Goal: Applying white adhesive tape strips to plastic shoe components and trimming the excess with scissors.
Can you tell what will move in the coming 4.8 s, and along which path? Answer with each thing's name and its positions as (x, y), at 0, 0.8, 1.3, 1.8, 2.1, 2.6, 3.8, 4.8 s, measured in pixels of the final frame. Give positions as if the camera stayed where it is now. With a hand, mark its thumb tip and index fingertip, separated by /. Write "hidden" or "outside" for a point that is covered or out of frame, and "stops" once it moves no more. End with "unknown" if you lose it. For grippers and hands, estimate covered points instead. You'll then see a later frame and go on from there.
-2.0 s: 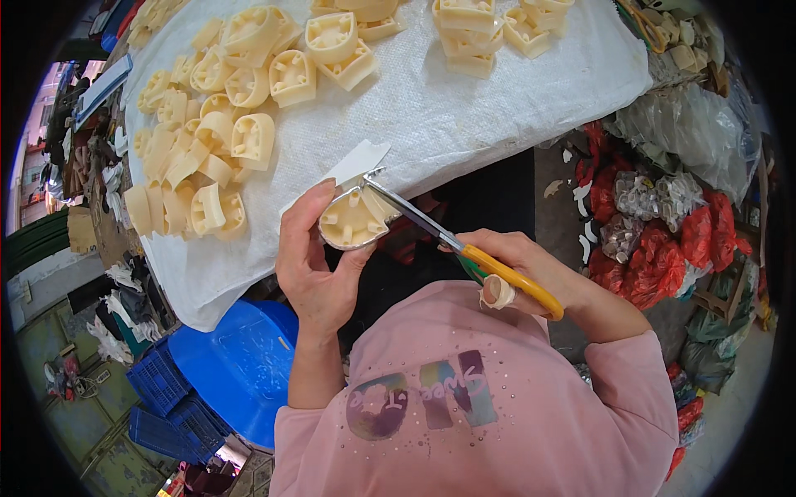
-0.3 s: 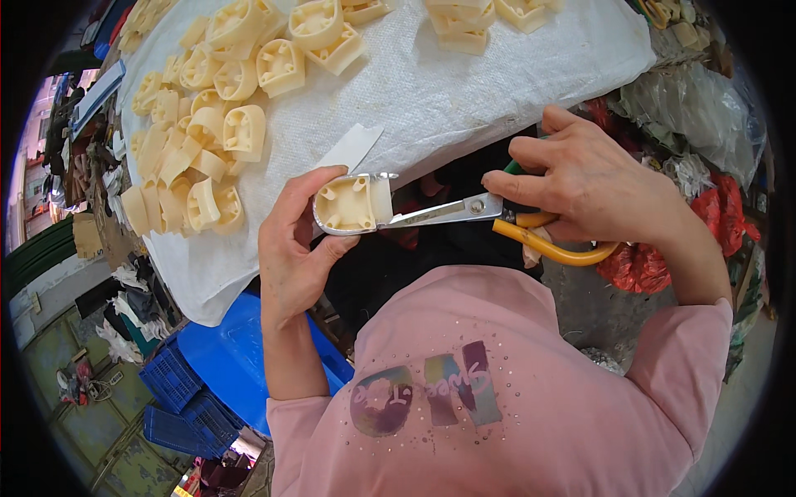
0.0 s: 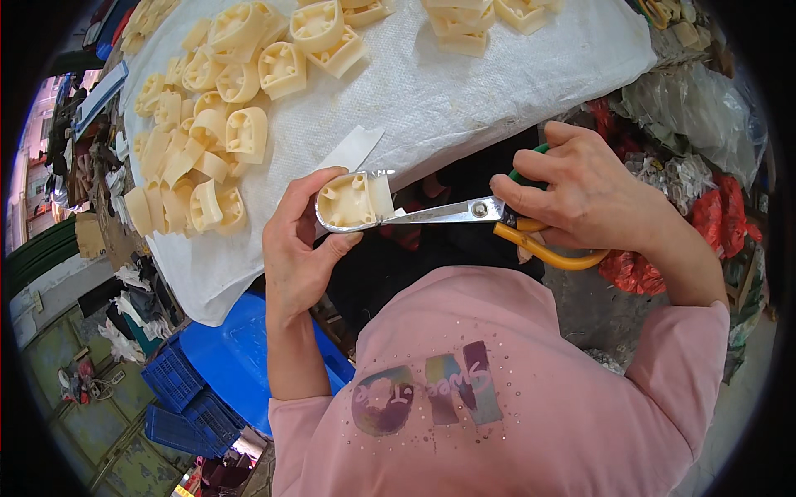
scissors with green and yellow handles: (490, 210) (582, 83) (562, 74) (599, 53) (561, 34) (523, 31) (333, 124) (333, 124)
cream plastic heel with silver wrap: (353, 201) (411, 128) (405, 129) (408, 129) (409, 129) (378, 123) hidden hidden
white adhesive strip with silver face: (353, 150) (353, 150) (353, 150) (353, 150) (353, 150) hidden (328, 143) (269, 227)
cream plastic heel block: (246, 134) (246, 134) (246, 134) (246, 134) (246, 134) (246, 134) (246, 134) (314, 126)
left hand: (371, 233)/(338, 170) (401, 160)/(388, 103) (402, 163)/(389, 107) (399, 164)/(387, 109) (403, 160)/(389, 106) (390, 154)/(361, 104) (265, 310)/(255, 304) (242, 244)/(265, 204)
right hand: (527, 221)/(514, 190) (578, 125)/(536, 66) (513, 118)/(500, 56) (524, 87)/(523, 29) (479, 68)/(477, 16) (490, 82)/(490, 15) (366, 162)/(332, 155) (350, 125)/(302, 101)

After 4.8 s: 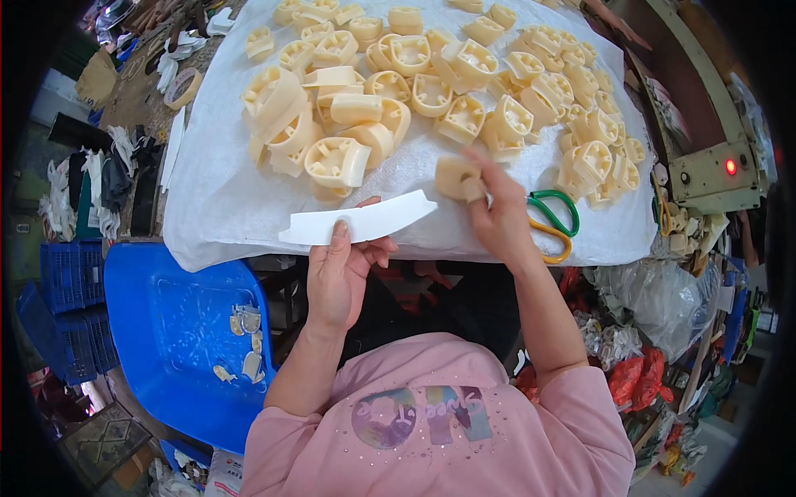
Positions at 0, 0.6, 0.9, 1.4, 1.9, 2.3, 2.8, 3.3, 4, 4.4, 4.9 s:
white adhesive strip with silver face: (361, 222) (388, 233) (399, 245) (403, 254) (414, 237) (426, 246) (429, 261) (446, 255) (435, 274) stops
cream plastic heel block: (458, 178) (481, 267) (461, 277) (461, 269) (456, 258) (456, 261) (450, 268) (455, 268) (446, 286) (459, 282) (448, 287)
left hand: (335, 218)/(372, 201) (384, 233)/(407, 204) (405, 246)/(439, 218) (409, 253)/(443, 221) (377, 251)/(406, 234) (396, 252)/(408, 226) (407, 263)/(419, 255) (438, 288)/(438, 253) (438, 275)/(457, 272) (427, 268)/(427, 239) (427, 276)/(431, 272)
right hand: (472, 195)/(462, 154) (476, 267)/(509, 232) (475, 268)/(488, 263) (473, 262)/(487, 254) (463, 273)/(466, 261) (460, 287)/(455, 271) (462, 298)/(448, 272) (460, 293)/(450, 274) (463, 307)/(446, 290) (470, 299)/(460, 276) (466, 306)/(454, 278)

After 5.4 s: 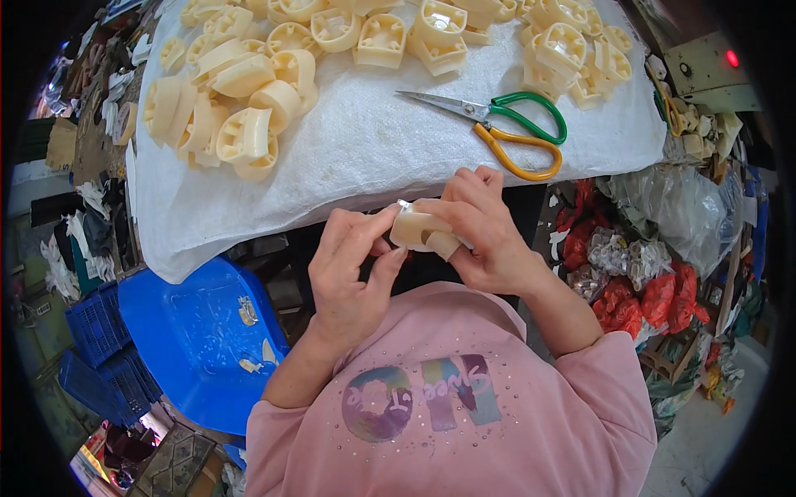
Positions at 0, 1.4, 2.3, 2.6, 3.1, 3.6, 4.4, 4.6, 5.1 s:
white adhesive strip with silver face: (403, 209) (393, 192) (419, 209) (417, 215) (427, 223) (420, 203) (429, 239) (440, 246) (449, 215)
cream plastic heel block: (418, 229) (365, 216) (406, 233) (408, 231) (422, 241) (410, 221) (427, 225) (436, 228) (431, 215)
left hand: (394, 236)/(391, 219) (366, 240)/(361, 236) (402, 269)/(403, 259) (404, 259)/(404, 257) (408, 254)/(401, 256) (401, 237)/(387, 227) (416, 224)/(407, 208) (428, 233)/(419, 213) (422, 231)/(410, 224)
right hand: (439, 245)/(415, 218) (440, 272)/(433, 204) (462, 211)/(439, 210) (449, 229)/(422, 216) (438, 233)/(416, 201) (424, 197)/(405, 159) (444, 211)/(443, 194) (444, 209)/(445, 197) (459, 202)/(436, 156)

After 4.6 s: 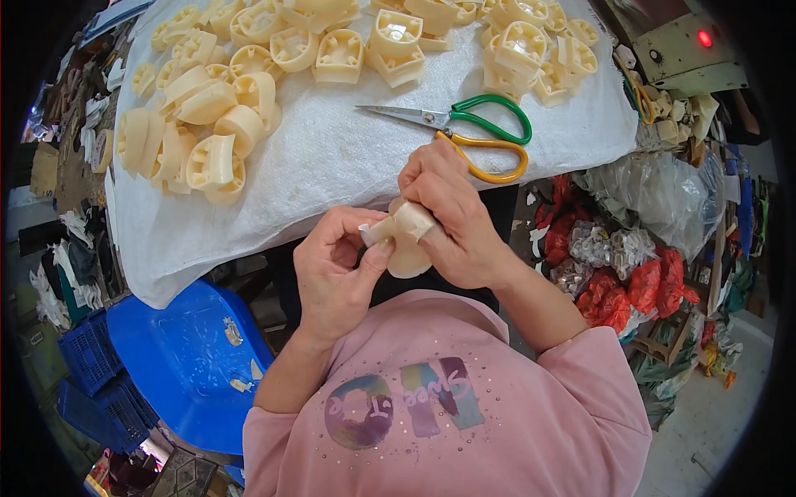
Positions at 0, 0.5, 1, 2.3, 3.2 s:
white adhesive strip with silver face: (405, 257) (412, 226) (363, 274) (354, 213) (330, 224)
cream plastic heel block: (400, 240) (395, 227) (381, 236) (373, 244) (356, 221)
left hand: (392, 245)/(383, 226) (387, 244)/(374, 239) (356, 235)/(377, 173) (349, 215)/(352, 176) (258, 220)/(328, 160)
right hand: (407, 220)/(406, 209) (421, 212)/(397, 169) (390, 272)/(404, 161) (383, 239)/(358, 205) (393, 221)/(382, 155)

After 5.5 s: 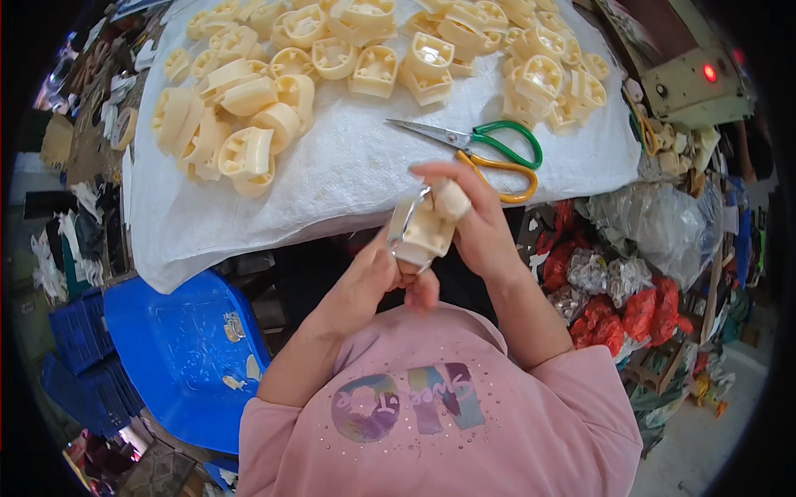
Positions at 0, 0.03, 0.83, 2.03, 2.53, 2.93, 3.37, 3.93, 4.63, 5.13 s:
scissors with green and yellow handles: (465, 142) (465, 142) (465, 142) (451, 246) (431, 236) (432, 245) (469, 230) (488, 175) (467, 123) (520, 154)
white adhesive strip with silver face: (403, 224) (407, 215) (449, 256) (360, 177) (358, 173) stops
cream plastic heel block: (422, 227) (428, 221) (426, 243) (362, 195) stops
left hand: (396, 263)/(430, 235) (401, 263)/(423, 230) (411, 260)/(416, 255) (350, 221)/(351, 202) (351, 221)/(352, 202) (351, 220)/(352, 202) (334, 217)/(344, 197) (337, 217)/(345, 196) stops
right hand: (433, 191)/(413, 166) (435, 186)/(414, 167) (412, 206)/(399, 222) (449, 278)/(435, 252) (432, 255)/(417, 260) (431, 275)/(427, 268) (480, 253)/(482, 217) (520, 241)/(505, 170) (449, 154)/(450, 106) (485, 182)/(488, 123)

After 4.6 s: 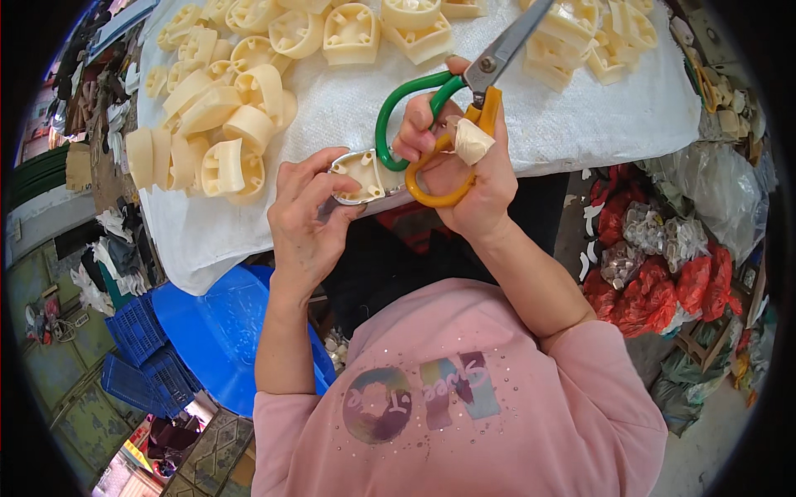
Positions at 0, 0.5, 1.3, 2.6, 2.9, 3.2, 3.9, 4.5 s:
scissors with green and yellow handles: (478, 82) (553, 125) (474, 101) (452, 90) stops
white adhesive strip with silver face: (361, 154) (360, 152) (314, 264) hidden hidden hidden hidden hidden
cream plastic heel block: (362, 176) (363, 176) (301, 243) hidden hidden hidden hidden hidden
left hand: (350, 206)/(349, 187) (350, 206)/(348, 188) (310, 273)/(286, 256) (365, 201)/(367, 179) (394, 166)/(404, 141) (388, 155)/(396, 132) (388, 159)/(392, 133) (375, 169)/(381, 146)
right hand: (454, 131)/(449, 62) (501, 172)/(503, 82) (486, 138)/(471, 82) (490, 131)/(496, 85) unknown

